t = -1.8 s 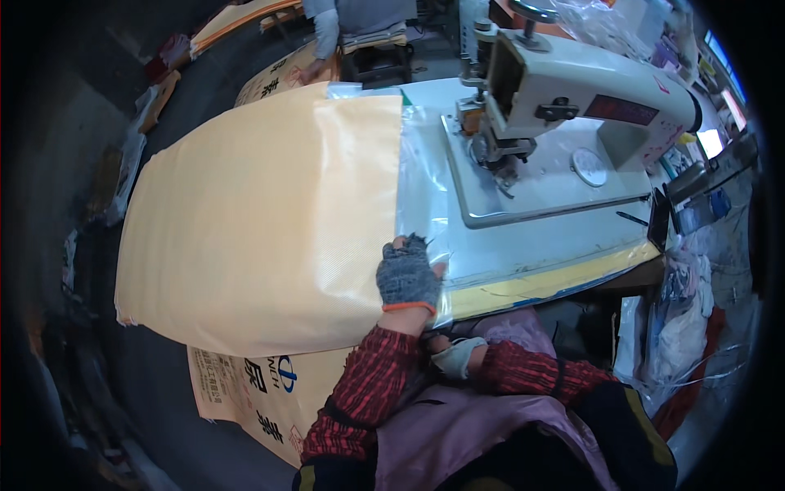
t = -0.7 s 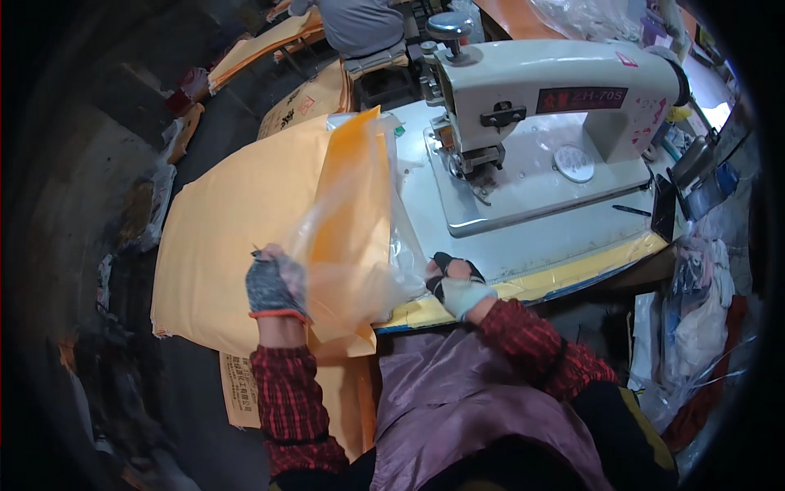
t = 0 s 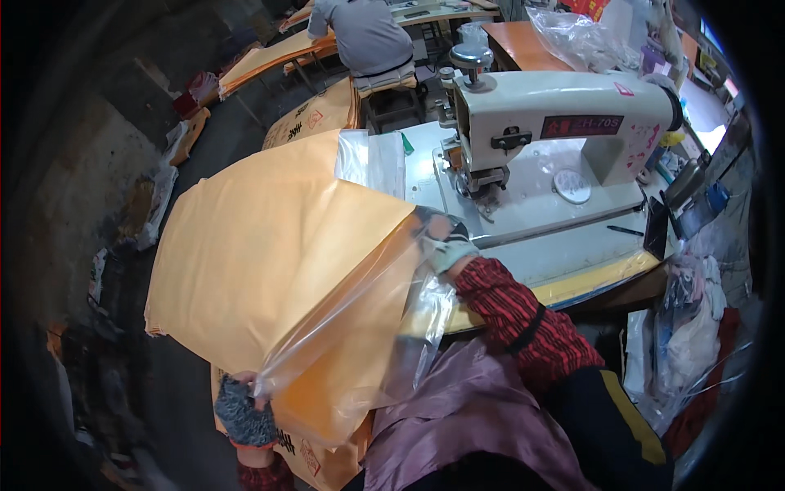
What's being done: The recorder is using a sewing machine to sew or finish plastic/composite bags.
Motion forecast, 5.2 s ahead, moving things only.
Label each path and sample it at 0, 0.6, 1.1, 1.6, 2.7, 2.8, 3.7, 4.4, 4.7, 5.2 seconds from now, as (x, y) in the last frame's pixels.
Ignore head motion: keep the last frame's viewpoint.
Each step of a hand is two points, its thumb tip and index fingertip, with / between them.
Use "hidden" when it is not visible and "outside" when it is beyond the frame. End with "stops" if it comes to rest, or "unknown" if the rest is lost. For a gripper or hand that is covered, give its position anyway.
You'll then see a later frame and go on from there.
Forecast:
yellow woven sack with clear plastic liner: (282, 280) (272, 275) (255, 309) (261, 328) (234, 362) (234, 363) (282, 273) (333, 261) (319, 203) (337, 251)
left hand: (261, 384)/(255, 381) (222, 385)/(223, 384) (217, 451)/(213, 445) (258, 374)/(251, 370) (206, 448)/(197, 439) (204, 449)/(196, 440) (352, 142)/(354, 145) (428, 202)/(421, 201) (345, 276)/(350, 272) (464, 307)/(452, 288)
right hand: (422, 246)/(429, 237) (395, 267)/(386, 264) (352, 212)/(350, 209) (416, 332)/(404, 327) (410, 312)/(404, 309) (411, 314)/(404, 311) (482, 387)/(469, 384) (517, 373)/(516, 347) (459, 276)/(455, 245) (458, 277)/(456, 262)

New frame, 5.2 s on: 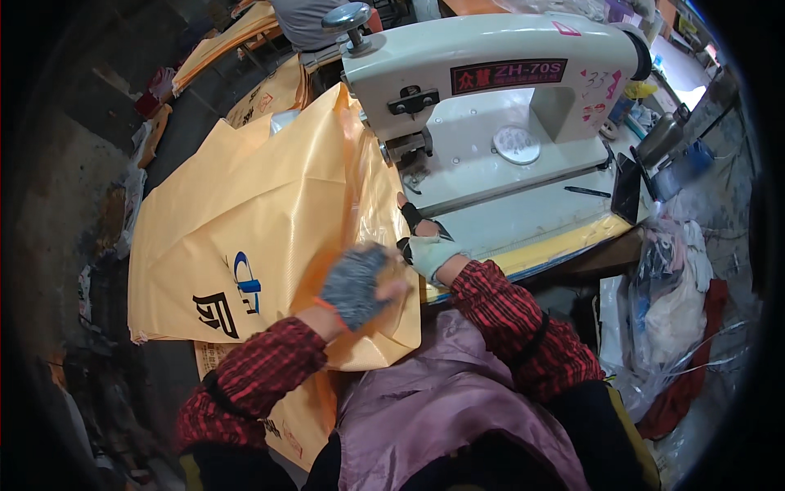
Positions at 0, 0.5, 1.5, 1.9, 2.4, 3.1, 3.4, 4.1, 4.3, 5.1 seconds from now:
yellow woven sack with clear plastic liner: (270, 239) (270, 233) (276, 238) (274, 243) (282, 251) (281, 227) (281, 201) (292, 203) (288, 187) (279, 222)
left hand: (397, 290)/(386, 269) (402, 366)/(395, 346) (386, 325)/(382, 296) (424, 373)/(442, 349) (399, 424)/(390, 417) (440, 381)/(435, 378) (398, 339)/(396, 334) (437, 362)/(438, 354) (394, 322)/(401, 309) (375, 276)/(368, 257)
right hand: (404, 252)/(403, 235) (411, 272)/(401, 238) (420, 294)/(411, 258) (412, 290)/(410, 247) (409, 308)/(412, 304) (397, 268)/(408, 237) (394, 230)/(402, 209) (398, 251)/(403, 220) (402, 271)/(408, 230) (420, 326)/(416, 315)

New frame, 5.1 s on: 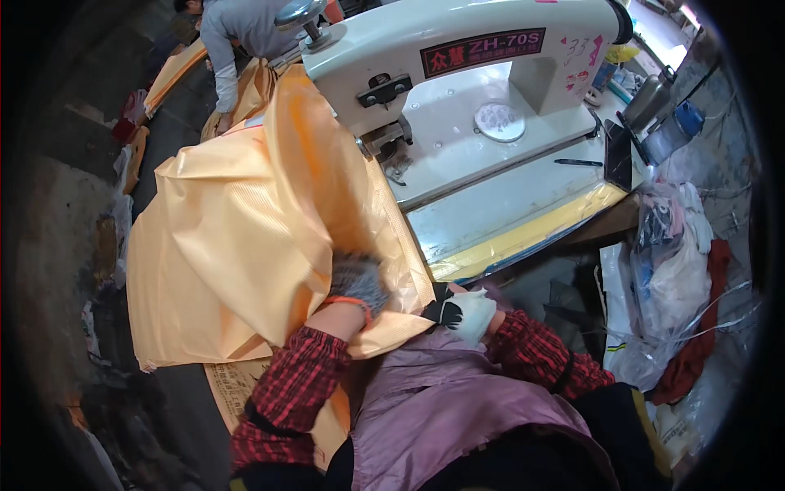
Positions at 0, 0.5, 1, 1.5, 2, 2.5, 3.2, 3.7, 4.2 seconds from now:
yellow woven sack with clear plastic liner: (264, 233) (259, 240) (249, 235) (257, 228) (272, 231) (244, 169) (221, 230) (273, 244) (201, 264)
left hand: (369, 276)/(360, 256) (386, 318)/(370, 290) (381, 277)/(366, 269) (414, 270)/(412, 260) (433, 364)/(423, 343) (374, 235)/(366, 225) (418, 352)/(413, 333) (146, 204)/(148, 206) (147, 355)/(152, 345)
right hand: (422, 320)/(417, 309) (412, 325)/(405, 310) (414, 322)/(410, 311) (430, 279)/(417, 263) (408, 286)/(415, 281) (387, 230)/(390, 232) (318, 225)/(322, 217) (386, 389)/(364, 348) (308, 399)/(320, 376)

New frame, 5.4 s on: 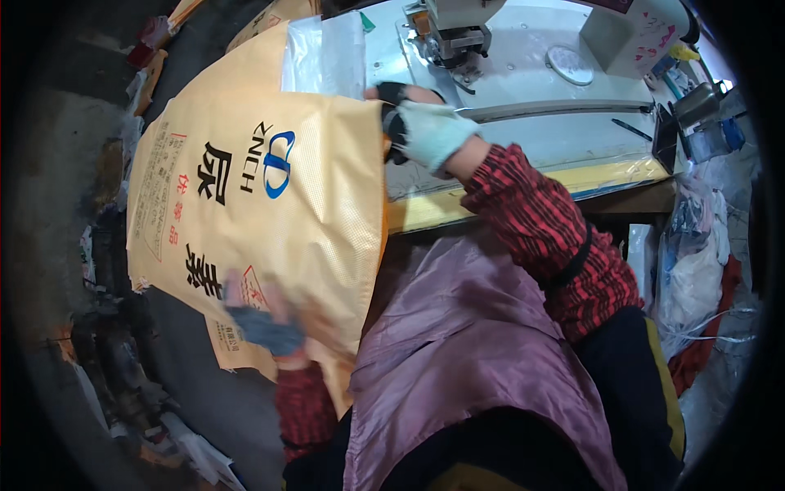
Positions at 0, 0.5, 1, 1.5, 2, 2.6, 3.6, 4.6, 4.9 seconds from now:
yellow woven sack with clear plastic liner: (251, 203) (216, 251) (191, 242) (189, 229) (195, 220) (204, 223) (218, 215) (238, 200) (237, 201)
left hand: (270, 287)/(237, 274) (272, 295)/(254, 298) (237, 269)/(226, 260) (247, 263)/(251, 257) (266, 245)/(253, 246) (292, 251)/(286, 264) (263, 241)/(284, 244) (344, 241)/(328, 242) (331, 234)/(327, 244)
right hand: (383, 119)/(371, 102) (166, 175)/(163, 139) (184, 134)/(176, 119) (237, 196)/(242, 209) (259, 196)/(268, 191) (263, 178)/(257, 174) (290, 160)/(296, 165) (337, 165)/(335, 164) (331, 156)/(330, 155)

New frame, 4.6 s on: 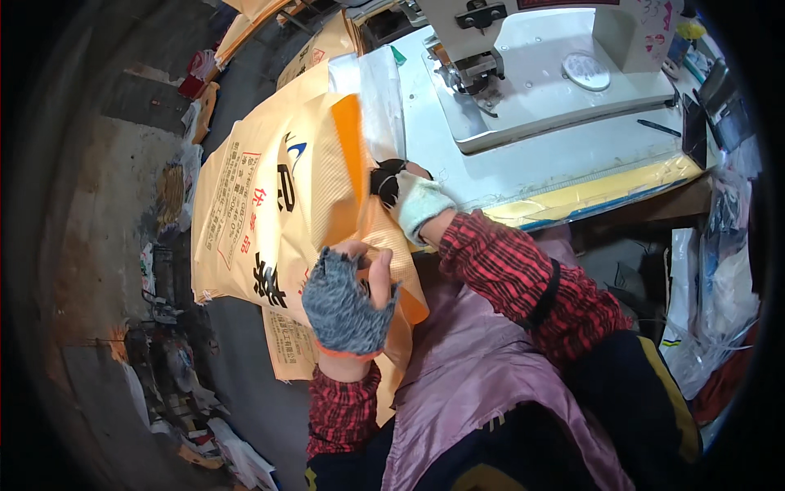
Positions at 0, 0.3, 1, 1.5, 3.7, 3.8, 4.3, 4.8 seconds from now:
yellow woven sack with clear plastic liner: (294, 221) (294, 222) (305, 213) (320, 214) (214, 264) (215, 264) (228, 267) (236, 252)
left hand: (377, 253)/(364, 255) (368, 248)/(367, 257) (428, 256)/(419, 264) (444, 203)/(447, 163) (314, 261)/(315, 256) (318, 262)/(314, 258) (330, 276)/(324, 303) (336, 265)/(339, 277)
right hand: (380, 191)/(380, 190) (372, 184)/(373, 183) (386, 213)/(382, 202) (465, 165)/(467, 166) (211, 215)/(219, 182) (218, 212)/(229, 183) (227, 186)/(252, 182) (252, 181)/(277, 170)

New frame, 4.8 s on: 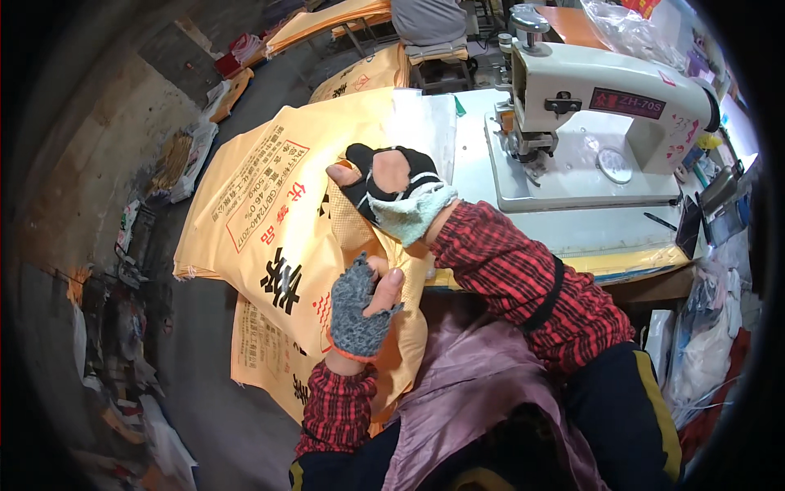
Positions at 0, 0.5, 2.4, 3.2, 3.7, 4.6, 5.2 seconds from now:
yellow woven sack with clear plastic liner: (294, 233) (323, 231) (364, 217) (377, 206) (379, 196) (397, 165) (362, 177)
left hand: (397, 274)/(392, 287) (371, 256)/(386, 261) (474, 168)/(466, 149) (486, 164)/(476, 160) (485, 132)/(475, 133) (451, 91)/(445, 67) (324, 261)/(343, 277)
right hand: (339, 170)/(357, 170) (402, 159)/(399, 164) (492, 244)/(492, 236) (529, 256)/(526, 258) (520, 254)/(521, 256) (472, 243)/(468, 250) (495, 281)/(491, 272)

